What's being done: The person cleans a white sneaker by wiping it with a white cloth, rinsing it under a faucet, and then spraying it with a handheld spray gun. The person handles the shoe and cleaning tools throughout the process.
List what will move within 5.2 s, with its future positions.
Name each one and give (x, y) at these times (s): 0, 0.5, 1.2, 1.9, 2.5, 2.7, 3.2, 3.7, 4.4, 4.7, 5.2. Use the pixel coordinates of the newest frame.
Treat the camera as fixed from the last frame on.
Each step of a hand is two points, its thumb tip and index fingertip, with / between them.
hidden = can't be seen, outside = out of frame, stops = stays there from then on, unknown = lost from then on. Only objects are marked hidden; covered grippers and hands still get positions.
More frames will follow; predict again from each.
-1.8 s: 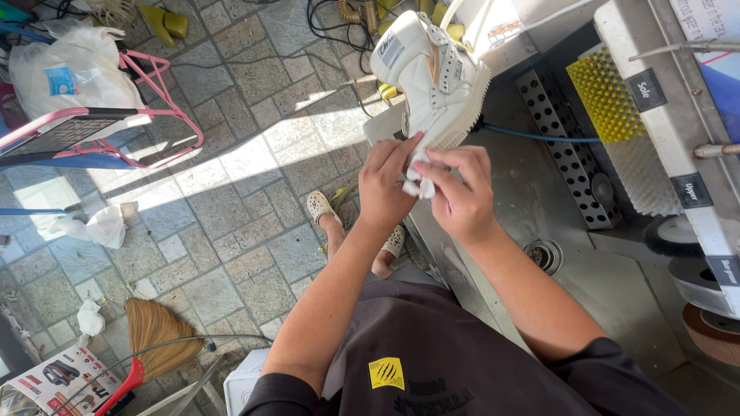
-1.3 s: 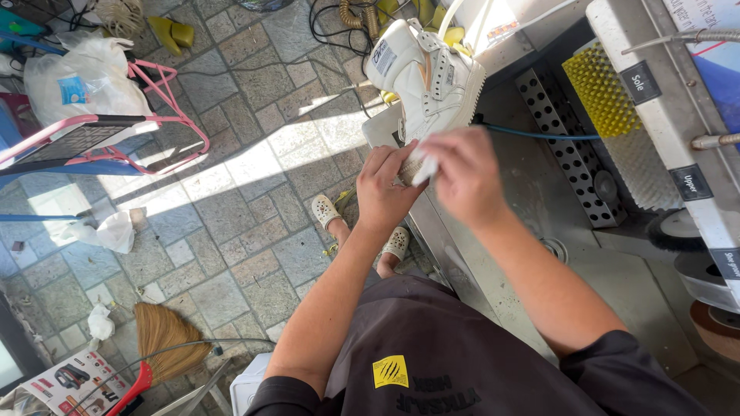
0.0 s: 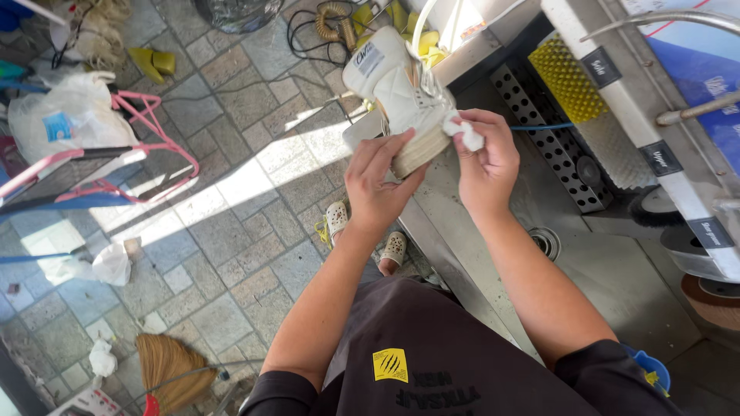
white high-top sneaker: (402, 102) (492, 166) (509, 198) (508, 209) (508, 205) (509, 209) (513, 208) (509, 199) (505, 188) (429, 130) (367, 137)
small white cloth: (465, 132) (543, 202) (561, 228) (551, 242) (540, 237) (562, 249) (560, 252) (548, 231) (591, 244) (525, 169) (465, 104)
left hand: (422, 165)/(409, 131) (518, 211)/(524, 185) (519, 237)/(528, 210) (507, 259)/(518, 236) (512, 258)/(523, 236) (513, 257)/(520, 237) (521, 254)/(525, 235) (515, 243)/(520, 227) (517, 228)/(541, 221) (468, 173)/(480, 156) (415, 163)/(417, 119)
right hand: (456, 133)/(460, 123) (532, 206)/(528, 200) (550, 233)/(551, 227) (544, 250)/(548, 245) (534, 249)/(540, 243) (555, 252)/(560, 248) (553, 250)/(558, 247) (529, 242)/(537, 230) (579, 245)/(574, 245) (504, 181)/(498, 185) (454, 122)/(459, 122)

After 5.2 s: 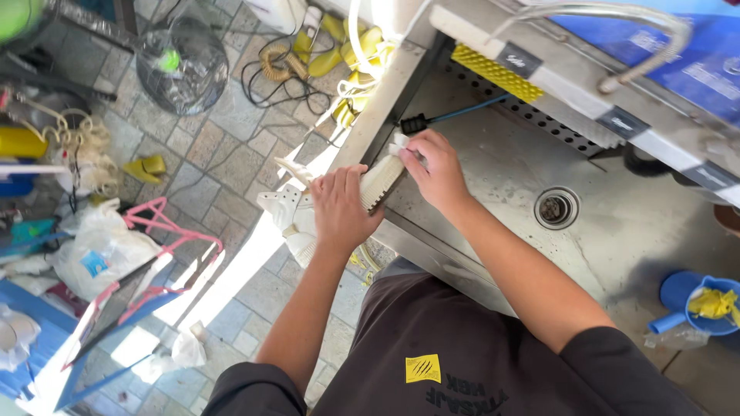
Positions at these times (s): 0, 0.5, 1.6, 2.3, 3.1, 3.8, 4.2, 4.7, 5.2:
white high-top sneaker: (324, 206) (315, 210) (317, 204) (255, 178) (195, 211) (300, 170) (299, 181) stops
small white cloth: (399, 144) (404, 154) (500, 199) (551, 250) stops
blue spray gun with white bottle: hidden hidden hidden hidden (342, 97) (488, 274) (498, 265) (482, 268) (477, 271)
left hand: (380, 207)/(363, 170) (378, 205)/(360, 172) (371, 206)/(359, 174) (306, 198)/(312, 167) (255, 218)/(258, 193) (341, 188)/(358, 158) (342, 194)/(355, 163) stops
right hand: (402, 153)/(407, 152) (412, 159)/(409, 151) (493, 203)/(498, 191) unknown

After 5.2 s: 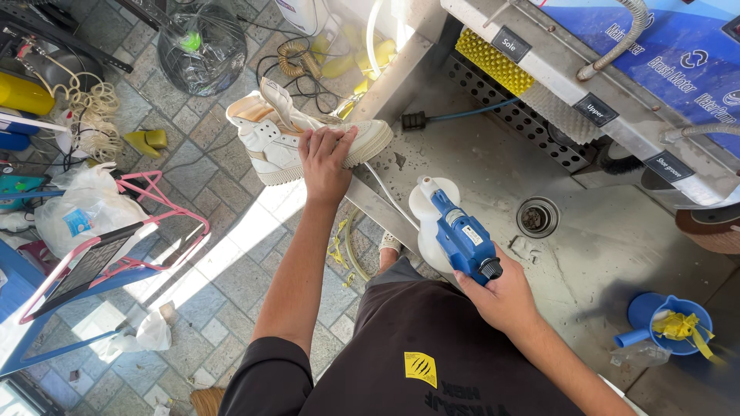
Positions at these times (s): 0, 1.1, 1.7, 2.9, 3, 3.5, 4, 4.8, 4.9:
white high-top sneaker: (301, 138) (300, 136) (301, 135) (302, 139) (302, 142) (312, 171) stops
blue spray gun with white bottle: (453, 235) (437, 239) (432, 241) (453, 231) (457, 230) (478, 240) (484, 249) stops
left hand: (338, 160)/(354, 128) (338, 159)/(353, 127) (338, 159)/(353, 126) (348, 165)/(355, 131) (362, 168)/(356, 133) (373, 198)/(365, 159) (368, 211)/(375, 156) (370, 183)/(366, 150) (371, 185)/(359, 152)
right hand: (459, 273)/(464, 251) (446, 280)/(451, 258) (443, 282)/(448, 262) (456, 271)/(462, 254) (458, 270)/(463, 255) (482, 283)/(480, 271) (491, 285)/(490, 269) stops

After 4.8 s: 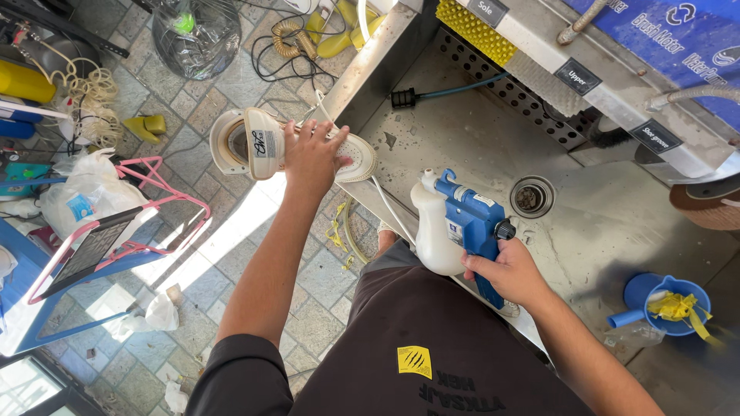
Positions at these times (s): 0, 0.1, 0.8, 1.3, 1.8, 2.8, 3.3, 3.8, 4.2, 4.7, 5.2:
white high-top sneaker: (291, 148) (291, 149) (292, 149) (294, 149) (293, 149) (293, 149) (293, 155) (273, 102) (206, 68) (294, 116) (302, 116)
blue spray gun with white bottle: (460, 224) (460, 226) (458, 227) (458, 228) (451, 233) (441, 237) (463, 239) (408, 240) (267, 284) (380, 244) (455, 258)
left hand: (351, 163)/(346, 129) (351, 164)/(338, 130) (354, 163)/(305, 125) (353, 163)/(308, 123) (354, 161)/(309, 124) (354, 160)/(308, 122) (309, 128)/(239, 109) (243, 82)/(209, 61) (215, 52)/(170, 26) (324, 114)/(318, 81) (331, 133)/(262, 115)
right hand: (468, 260)/(467, 251) (468, 260)/(467, 252) (466, 260)/(465, 258) (465, 262)/(464, 260) (459, 265)/(459, 264) (452, 270)/(449, 266) (467, 270)/(464, 261) (420, 276)/(415, 259) (313, 299)/(299, 275) (396, 278)/(391, 255) (456, 299)/(453, 283)

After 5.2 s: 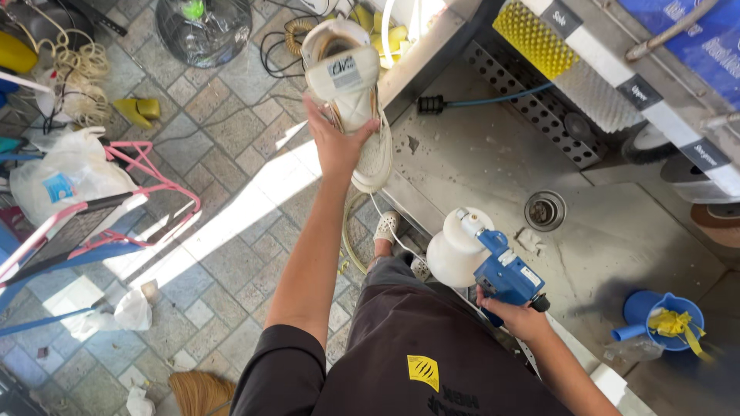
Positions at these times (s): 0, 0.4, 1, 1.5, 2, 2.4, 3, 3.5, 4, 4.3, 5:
white high-top sneaker: (350, 104) (351, 106) (332, 94) stops
blue spray gun with white bottle: (486, 261) (490, 272) (465, 252) (462, 251) (456, 258) (448, 265) (454, 264) (463, 255) (463, 248) (461, 247) (455, 255)
left hand: (378, 124)/(309, 99) (372, 136)/(339, 130) (341, 113)/(342, 125) (336, 112)/(341, 127) (338, 114)/(340, 126) (340, 114)/(336, 125) (342, 116)/(333, 126) (343, 116)/(323, 129) (346, 117)/(335, 127) stops
right hand: (485, 302)/(483, 286) (485, 308)/(486, 292) (463, 294)/(463, 285) (463, 295)/(462, 283) (458, 303)/(459, 286) (452, 312)/(454, 297) (456, 311)/(456, 296) (461, 299)/(460, 285) (460, 294)/(460, 283) (460, 293)/(459, 284) (456, 300)/(457, 282)

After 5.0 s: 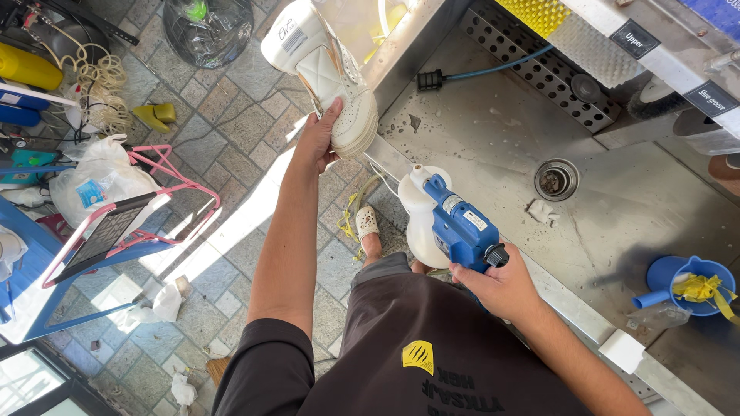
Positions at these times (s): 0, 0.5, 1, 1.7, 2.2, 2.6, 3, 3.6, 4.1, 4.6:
white high-top sneaker: (327, 76) (328, 76) (328, 76) (330, 76) (330, 76) (330, 77) (346, 89) (346, 87) (351, 88) (359, 67)
blue spray gun with white bottle: (452, 224) (451, 228) (449, 229) (448, 231) (448, 232) (449, 233) (472, 238) (486, 244) (487, 239) (492, 230)
left hand: (339, 98)/(333, 112) (339, 98)/(334, 111) (340, 99)/(336, 111) (341, 98)/(336, 110) (341, 99)/(338, 112) (342, 99)/(335, 108) (367, 114)/(343, 121) (350, 160)/(377, 134) (363, 146)/(389, 125) (385, 139)/(400, 95)
right hand: (454, 269)/(456, 251) (453, 272)/(456, 255) (452, 274)/(455, 259) (451, 277)/(456, 263) (452, 278)/(455, 262) (453, 279)/(457, 263) (471, 278)/(474, 266) (487, 284)/(488, 273) (486, 279)/(486, 270) (487, 269)/(490, 255)

